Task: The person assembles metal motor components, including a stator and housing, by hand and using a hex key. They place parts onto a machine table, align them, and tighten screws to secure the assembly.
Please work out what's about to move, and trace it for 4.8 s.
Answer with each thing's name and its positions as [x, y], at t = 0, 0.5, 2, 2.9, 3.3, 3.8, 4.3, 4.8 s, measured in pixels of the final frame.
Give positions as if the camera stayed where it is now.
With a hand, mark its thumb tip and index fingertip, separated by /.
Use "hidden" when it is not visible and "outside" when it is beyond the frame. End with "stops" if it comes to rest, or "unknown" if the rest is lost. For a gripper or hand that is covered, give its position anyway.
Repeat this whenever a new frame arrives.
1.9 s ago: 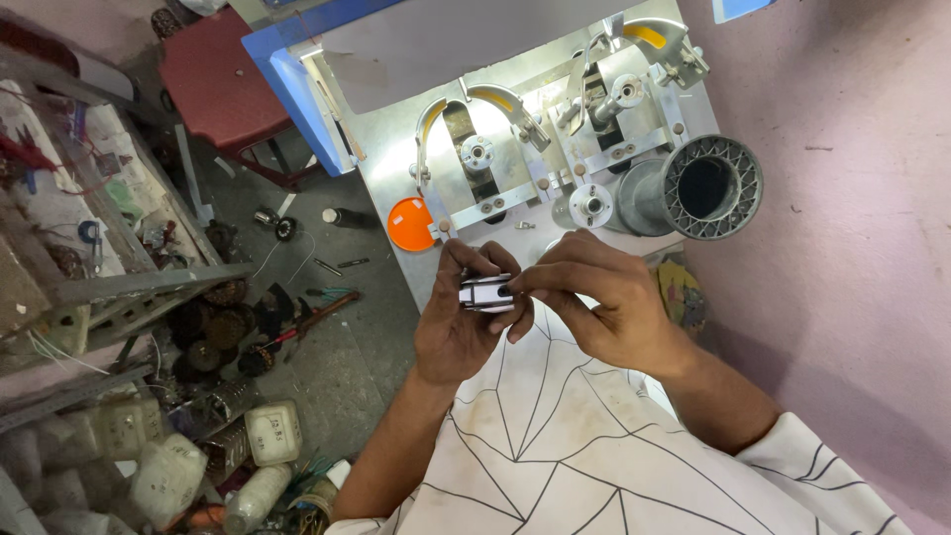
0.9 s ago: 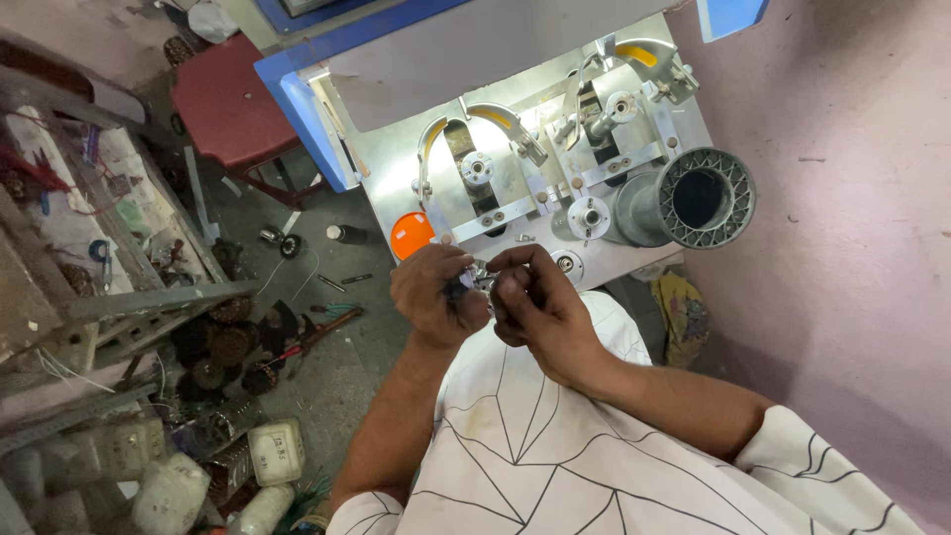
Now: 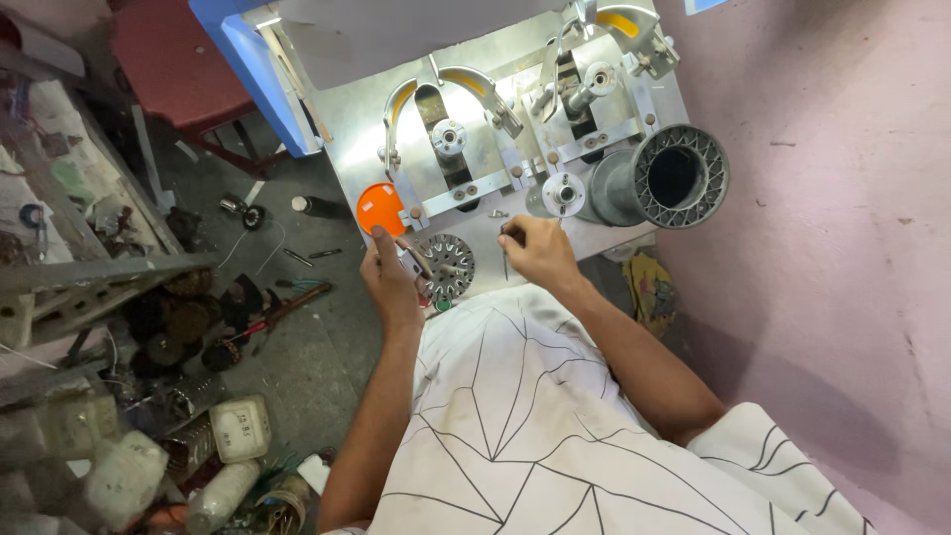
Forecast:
small metal insert block with pointed tip: [412, 262] [417, 261] [417, 276] [422, 302] [421, 304] [421, 295] [426, 292] [431, 289]
domed metal housing with round flange: [562, 195] [562, 195] [545, 209] [393, 385] [392, 382] [413, 334] [427, 315] [425, 306]
small thin dark hex key: [504, 260] [485, 251] stops
left hand: [373, 230]/[406, 250] [381, 234]/[413, 238] [369, 264]/[401, 245] [431, 289]/[411, 285] [423, 276]/[409, 289] [422, 274]/[407, 291] [420, 276]/[409, 286] [434, 283]/[425, 264]
right hand: [499, 236]/[503, 230] [501, 236]/[508, 221] [540, 217]/[566, 200] [489, 370]/[539, 269] [485, 371]/[525, 286] [479, 329]/[525, 265] [476, 329]/[520, 276] [472, 326]/[509, 271]

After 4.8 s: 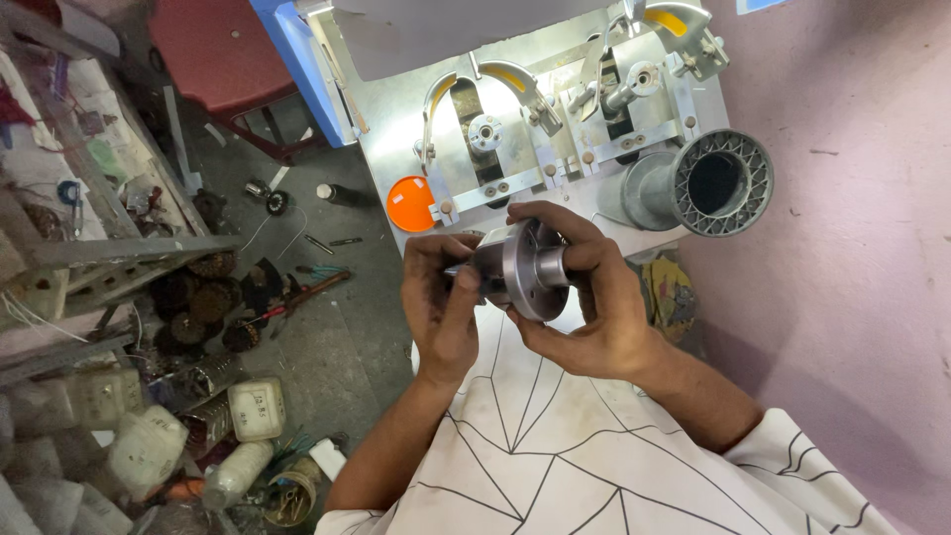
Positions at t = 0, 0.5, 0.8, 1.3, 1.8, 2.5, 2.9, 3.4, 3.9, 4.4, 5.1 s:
small metal insert block with pointed tip: [465, 276] [462, 273] [459, 283] [481, 280] [486, 288] [509, 289] [513, 320] [513, 356] [554, 472] [555, 517] outside
domed metal housing with round flange: [525, 269] [518, 270] [513, 270] [545, 266] [549, 275] [579, 291] [606, 321] [610, 371] [648, 515] outside outside
left hand: [470, 271]/[460, 252] [474, 262]/[469, 236] [472, 261]/[451, 270] [488, 281]/[480, 264] [495, 289]/[484, 269] [517, 309]/[499, 284] [515, 344]/[496, 314] [532, 382]/[494, 361] [565, 478]/[523, 486] [587, 505]/outside outside
right hand: [506, 315]/[552, 261] [499, 313]/[542, 258] [495, 314]/[545, 263] [527, 270]/[582, 258] [521, 268]/[588, 262] [549, 285]/[625, 279] [573, 323]/[664, 306] [567, 373]/[674, 358] [667, 533]/[723, 501] outside outside

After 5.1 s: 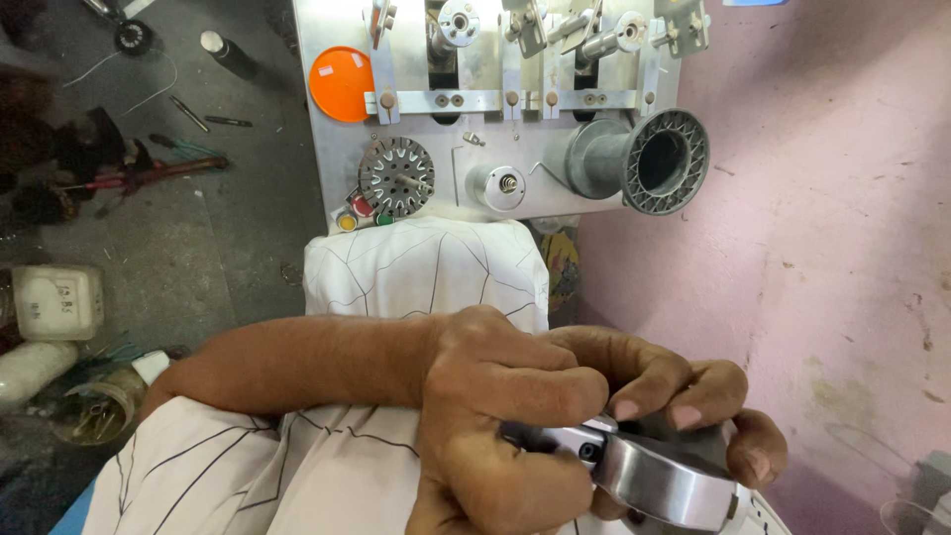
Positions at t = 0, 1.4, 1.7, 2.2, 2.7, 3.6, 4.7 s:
small metal insert block with pointed tip: [565, 443] [550, 412] [549, 391] [571, 253] [532, 194] [542, 224] hidden
domed metal housing with round flange: [669, 476] [658, 441] [652, 423] [661, 279] [601, 179] [584, 207] [408, 168]
left hand: [591, 478]/[552, 466] [633, 448]/[586, 438] [689, 451]/[631, 448] [592, 295]/[544, 168] [560, 214]/[540, 140] [582, 264]/[552, 119] [358, 184]/[412, 148]
right hand: [615, 489]/[737, 458] outside/[671, 434] outside/[683, 406] [669, 309]/[850, 392] [752, 155]/[651, 130] [679, 168]/[641, 192] [544, 161]/[548, 155]

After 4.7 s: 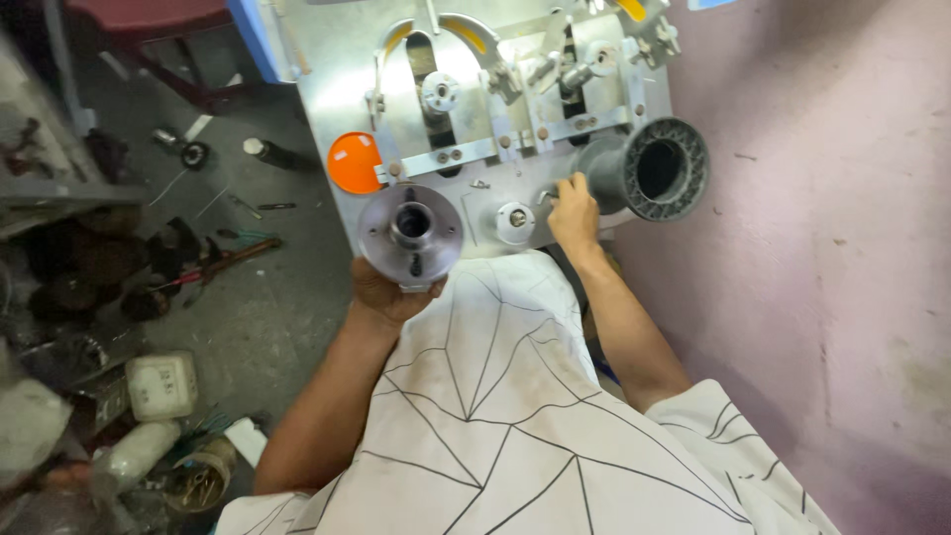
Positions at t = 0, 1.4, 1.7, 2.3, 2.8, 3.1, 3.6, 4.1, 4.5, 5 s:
small metal insert block with pointed tip: hidden hidden hidden hidden hidden hidden hidden [425, 266] [416, 270] [412, 292]
domed metal housing with round flange: [410, 235] [473, 333] [474, 326] [472, 317] [466, 313] [465, 305] [464, 305] [467, 266] [456, 265] [455, 283]
larger silver hex key: [547, 195] [551, 365] [521, 348] [506, 359] [522, 353] [529, 338] [490, 323] [530, 257] [517, 241] [506, 273]
left hand: [369, 256]/[412, 216] [437, 327]/[476, 279] [432, 321]/[477, 274] [428, 315]/[474, 263] [423, 312]/[469, 258] [426, 304]/[466, 253] [431, 306]/[459, 250] [446, 275]/[430, 218] [430, 269]/[421, 215] [454, 313]/[454, 222]
right hand: [553, 197]/[555, 191] [514, 369]/[506, 344] [486, 360]/[519, 332] [493, 336]/[522, 323] [487, 370]/[512, 316] [493, 341]/[504, 338] [527, 319]/[510, 298] [549, 262]/[551, 236] [506, 273]/[520, 225] [486, 318]/[515, 276]

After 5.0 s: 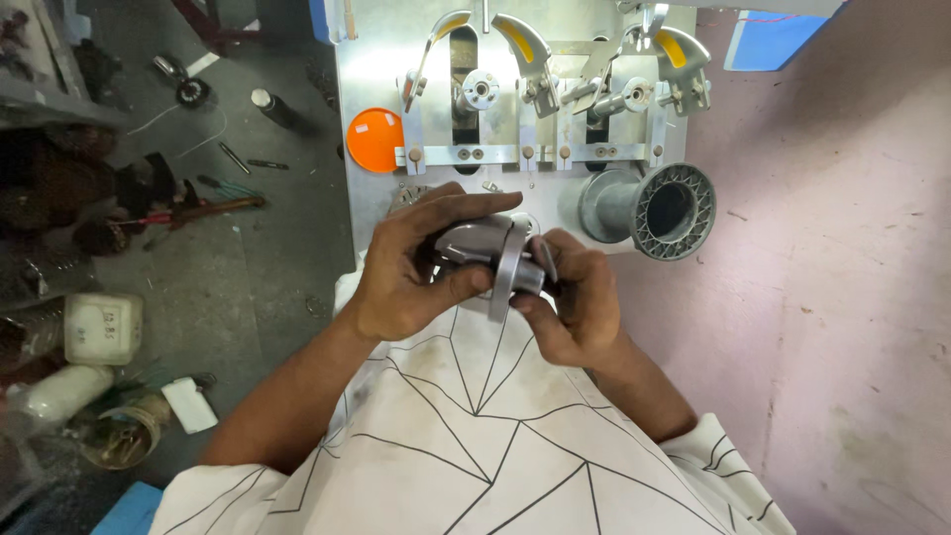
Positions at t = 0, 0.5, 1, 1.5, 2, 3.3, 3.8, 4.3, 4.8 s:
small metal insert block with pointed tip: [450, 263] hidden hidden hidden [465, 251] [522, 278] [555, 299] [544, 290] [483, 217]
domed metal housing with round flange: [496, 262] [468, 252] [495, 262] [485, 281] [504, 259] [541, 268] [556, 282] [550, 277] [513, 232]
larger silver hex key: [547, 262] [543, 243] [534, 249] [534, 263] [556, 251] hidden hidden hidden [565, 232]
left hand: [493, 291]/[504, 200] [447, 233]/[465, 182] [472, 251]/[486, 196] [476, 255]/[502, 218] [506, 261]/[508, 207] [572, 323]/[531, 215] [605, 334]/[549, 223] [594, 335]/[542, 222] [518, 233]/[509, 187]
right hand: [515, 303]/[551, 266] [556, 257]/[540, 240] [547, 260]/[546, 250] [546, 290]/[537, 274] [530, 289]/[563, 236] [569, 272]/[556, 262] [557, 268]/[538, 254] [553, 262]/[529, 238] [539, 241]/[543, 227]

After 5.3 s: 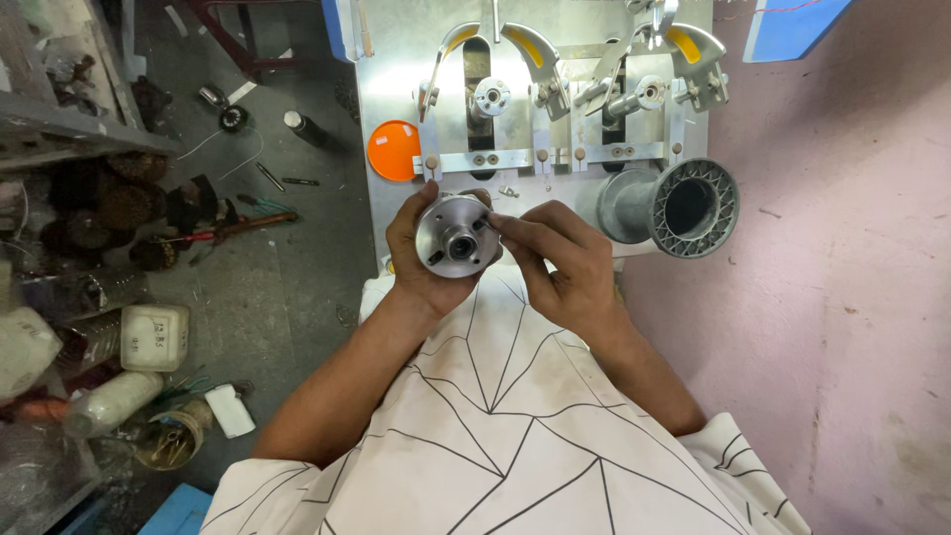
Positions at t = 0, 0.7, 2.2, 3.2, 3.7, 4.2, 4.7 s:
domed metal housing with round flange: [458, 238] [465, 218] [463, 239] [503, 234] [539, 211] [545, 179] [529, 162]
larger silver hex key: [490, 224] [506, 208] [517, 276] [548, 209] [598, 190] [585, 202] [552, 197]
left hand: [425, 184]/[477, 197] [456, 200]/[464, 175] [427, 184]/[481, 202] [468, 185]/[520, 197] [506, 173]/[537, 174] [501, 147]/[534, 140] [489, 129]/[509, 110]
right hand: [508, 240]/[496, 219] [516, 217]/[517, 219] [513, 258]/[515, 243] [570, 225]/[557, 203] [598, 201]/[597, 174] [598, 213]/[597, 195] [565, 206]/[557, 197]

